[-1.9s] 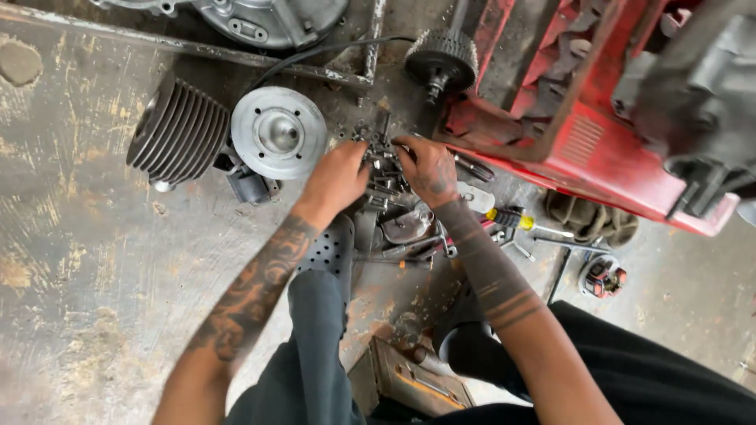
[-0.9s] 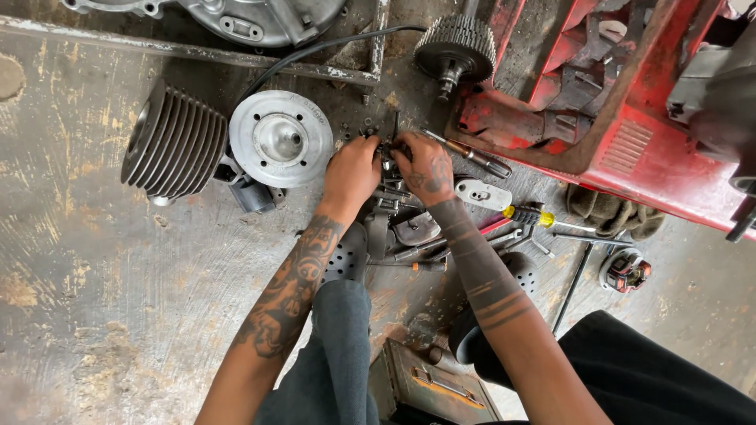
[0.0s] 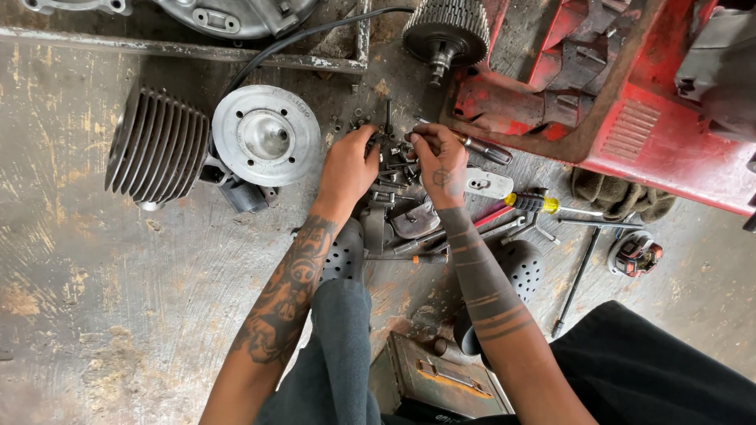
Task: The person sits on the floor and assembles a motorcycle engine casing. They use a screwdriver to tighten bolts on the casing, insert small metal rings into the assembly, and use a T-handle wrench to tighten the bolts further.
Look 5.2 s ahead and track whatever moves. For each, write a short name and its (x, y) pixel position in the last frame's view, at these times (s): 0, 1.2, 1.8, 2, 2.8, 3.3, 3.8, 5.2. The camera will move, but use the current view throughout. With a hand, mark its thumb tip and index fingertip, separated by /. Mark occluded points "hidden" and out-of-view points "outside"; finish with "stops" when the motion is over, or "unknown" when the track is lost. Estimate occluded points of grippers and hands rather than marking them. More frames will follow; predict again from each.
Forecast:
small metal washer: (410, 137) outside outside outside hidden hidden hidden hidden
right hand: (415, 139)/(415, 132) outside outside outside outside outside outside (372, 87)/(362, 80)

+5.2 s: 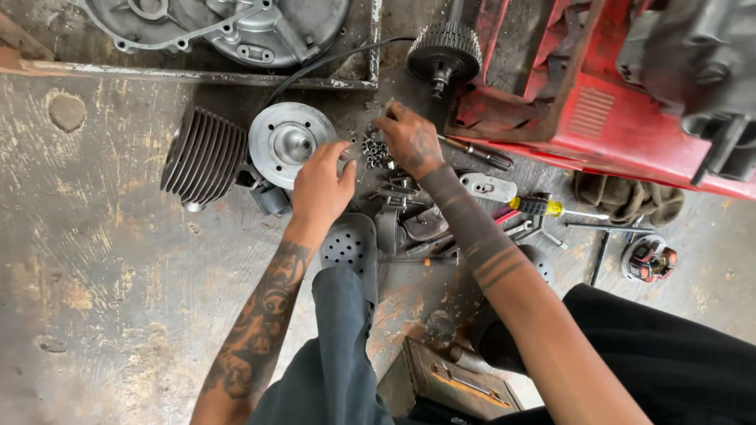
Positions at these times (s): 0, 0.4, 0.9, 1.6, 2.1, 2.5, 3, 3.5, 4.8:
left hand: (353, 164)/(349, 148) (361, 160)/(357, 145) (423, 123)/(433, 87) outside outside outside outside (587, 89)/(592, 6) (383, 162)/(390, 140)
right hand: (384, 130)/(376, 124) (376, 126)/(375, 129) (439, 175)/(444, 161) outside outside outside outside (632, 214)/(665, 206) (401, 156)/(405, 143)

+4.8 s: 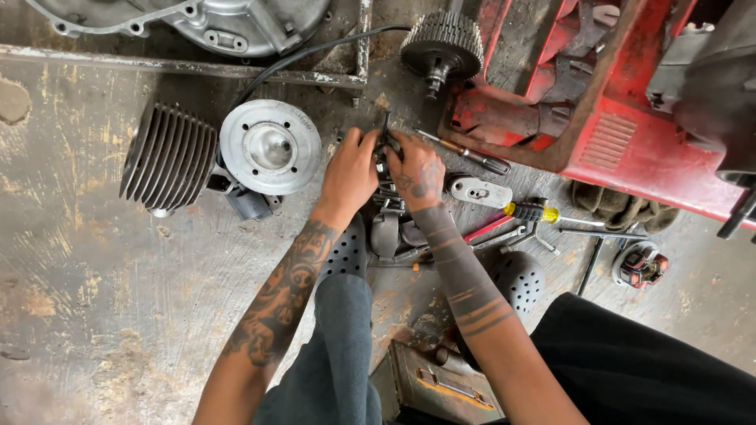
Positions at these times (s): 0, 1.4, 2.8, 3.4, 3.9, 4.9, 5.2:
small metal washer: hidden hidden hidden hidden (385, 174) outside outside
left hand: (369, 158)/(377, 133) (354, 170)/(357, 157) (358, 174)/(352, 162) (359, 176)/(353, 169) (366, 184)/(366, 176) outside outside
right hand: (389, 151)/(393, 136) (390, 135)/(395, 128) (365, 169)/(366, 161) (366, 168)/(368, 164) (389, 178)/(390, 174) outside outside

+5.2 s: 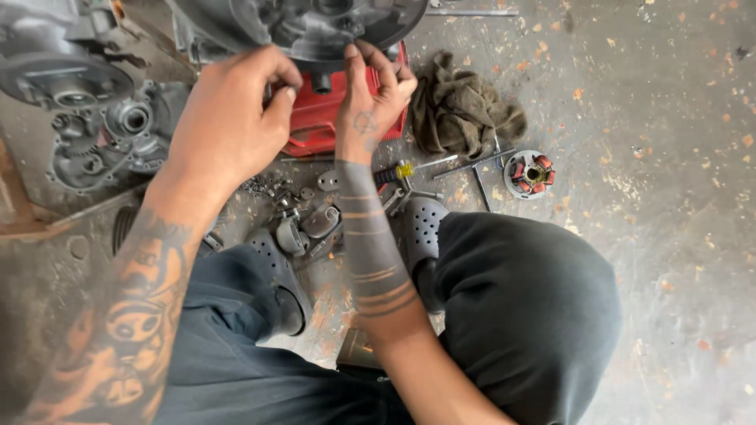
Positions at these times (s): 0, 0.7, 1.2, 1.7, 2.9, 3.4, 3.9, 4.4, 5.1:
small metal washer: (352, 42) (362, 28) (363, 28) (360, 25) hidden hidden hidden hidden hidden
left hand: (282, 96)/(290, 88) (259, 101)/(263, 90) (256, 90)/(261, 85) (250, 91)/(257, 83) (218, 62)/(180, 25) (207, 44)/(179, 24) (207, 47)/(183, 27) (176, 64)/(158, 26) (211, 256)/(216, 239)
right hand: (351, 51)/(356, 48) (364, 40)/(364, 44) (362, 36)/(366, 39) (358, 33)/(354, 30) (289, 32)/(299, 29) (291, 30)/(302, 32) (282, 30)/(305, 30) (297, 75)/(321, 62) (275, 206)/(274, 200)

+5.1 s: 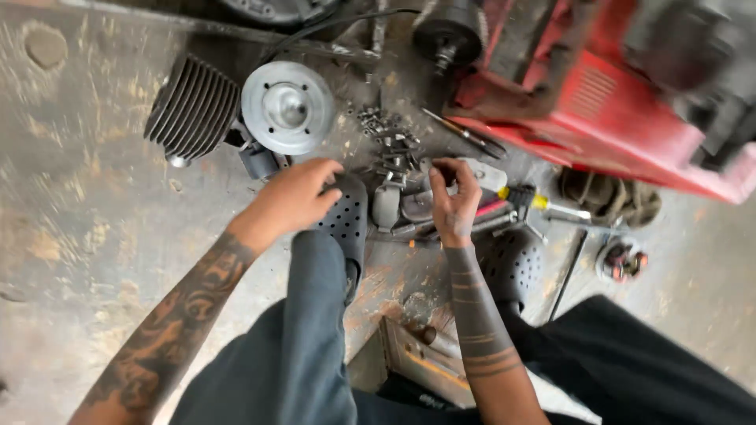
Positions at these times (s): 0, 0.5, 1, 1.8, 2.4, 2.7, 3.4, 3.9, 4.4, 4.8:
small metal nut: hidden hidden (415, 144) outside hidden hidden outside outside outside outside
left hand: (334, 194)/(338, 172) (363, 166)/(362, 152) (368, 163)/(375, 139) unknown
right hand: (431, 172)/(435, 166) (382, 139)/(391, 132) (419, 151)/(420, 141) outside outside outside outside outside outside outside

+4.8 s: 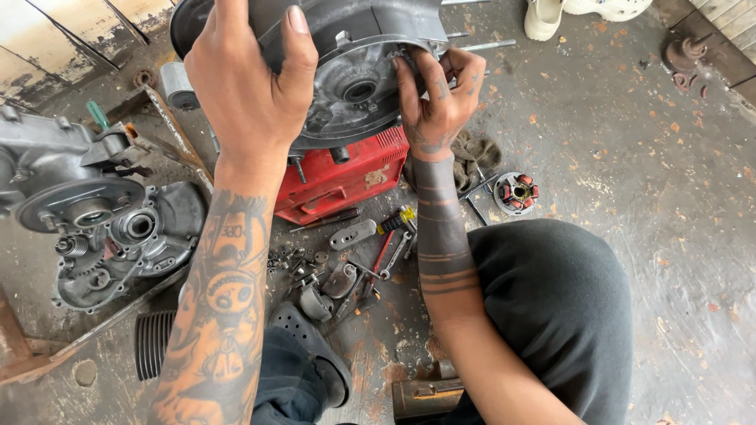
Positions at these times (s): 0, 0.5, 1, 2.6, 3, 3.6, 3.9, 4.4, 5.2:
small metal nut: hidden hidden hidden hidden hidden hidden hidden (257, 273) (264, 185)
right hand: (402, 58)/(416, 49) (399, 58)/(414, 61) (400, 61)/(415, 59) (392, 72)/(406, 58) (283, 220)/(282, 219) (272, 262)/(279, 256) (277, 263)/(284, 256) (259, 272)/(263, 267) (269, 189)/(268, 180)

